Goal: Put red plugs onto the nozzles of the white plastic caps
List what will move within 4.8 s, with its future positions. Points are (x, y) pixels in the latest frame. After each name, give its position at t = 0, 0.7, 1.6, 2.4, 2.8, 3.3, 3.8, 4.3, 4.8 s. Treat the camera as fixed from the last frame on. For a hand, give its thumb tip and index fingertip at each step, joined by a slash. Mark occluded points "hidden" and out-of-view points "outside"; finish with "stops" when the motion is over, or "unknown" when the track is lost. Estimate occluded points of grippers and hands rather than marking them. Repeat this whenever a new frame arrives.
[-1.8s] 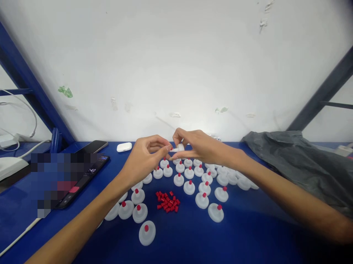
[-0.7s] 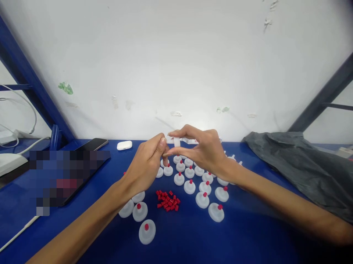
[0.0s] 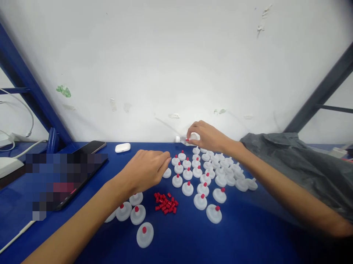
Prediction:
white plastic nozzle cap: (194, 137) (188, 154) stops
small red plug: (188, 139) (189, 149) stops
white plastic nozzle cap: hidden (197, 142) (183, 145) (176, 140) (172, 144) (171, 144) (200, 139) (199, 143) (194, 152)
small red plug: hidden hidden (171, 145) (168, 141) (162, 142) (183, 140) (195, 139) (195, 144) (195, 146)
left hand: (170, 162)/(162, 169) (167, 191)/(171, 192) (174, 146)/(173, 149) (170, 142)/(169, 146) (163, 141)/(163, 159) (159, 142)/(156, 158) (170, 183)/(168, 185) (176, 197)/(172, 198) (175, 199)/(172, 197)
right hand: (189, 141)/(188, 140) (193, 143)/(196, 144) (179, 149)/(180, 147) (169, 145)/(171, 140) (163, 153)/(163, 140) (159, 151)/(161, 134) (194, 140)/(195, 140) (194, 144)/(195, 142) (195, 157)/(197, 156)

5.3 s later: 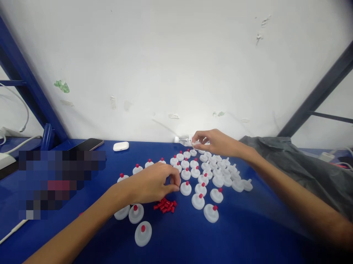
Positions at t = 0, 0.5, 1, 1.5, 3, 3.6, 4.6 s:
white plastic nozzle cap: (197, 144) (187, 156) (186, 150) (185, 149) (195, 154) (195, 158) (195, 158)
small red plug: (175, 176) (178, 155) (179, 151) (176, 149) (195, 151) stops
white plastic nozzle cap: hidden hidden hidden hidden hidden (203, 153) (183, 157)
left hand: (177, 189)/(176, 191) (177, 158)/(180, 159) (178, 153)/(182, 154) (179, 151)/(177, 152) (176, 203)/(175, 203) (178, 191)/(175, 193) (178, 155)/(177, 155)
right hand: (193, 146)/(194, 146) (180, 165)/(180, 151) (180, 161)/(180, 148) (181, 161)/(176, 149) (191, 157)/(192, 156) (202, 154)/(205, 153) (176, 161)/(177, 157)

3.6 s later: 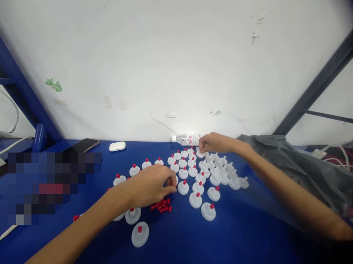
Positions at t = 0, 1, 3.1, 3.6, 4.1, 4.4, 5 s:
white plastic nozzle cap: (201, 152) (180, 156) (214, 146) (202, 149) stops
small red plug: hidden (173, 154) (209, 145) (200, 145) stops
white plastic nozzle cap: hidden hidden hidden hidden (209, 146) (206, 150) (187, 172)
small red plug: hidden hidden hidden hidden hidden (175, 187) (179, 171)
left hand: (175, 190)/(173, 193) (175, 155)/(174, 154) (171, 190)/(169, 188) (167, 201)/(165, 200) (171, 195)/(170, 196) (176, 189)/(174, 190) (181, 172)/(178, 174)
right hand: (200, 154)/(202, 152) (173, 160)/(175, 157) (207, 145)/(208, 144) (201, 149)/(201, 150) (209, 144)/(206, 146) (204, 155)/(199, 149) (193, 181)/(189, 179)

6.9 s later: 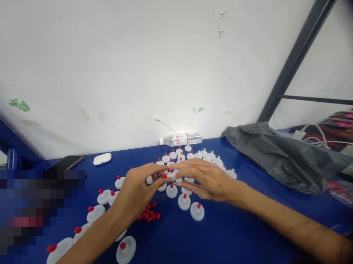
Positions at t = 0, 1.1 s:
left hand: (167, 174)/(170, 176) (168, 175)/(160, 197)
right hand: (179, 186)/(172, 179) (177, 185)/(170, 186)

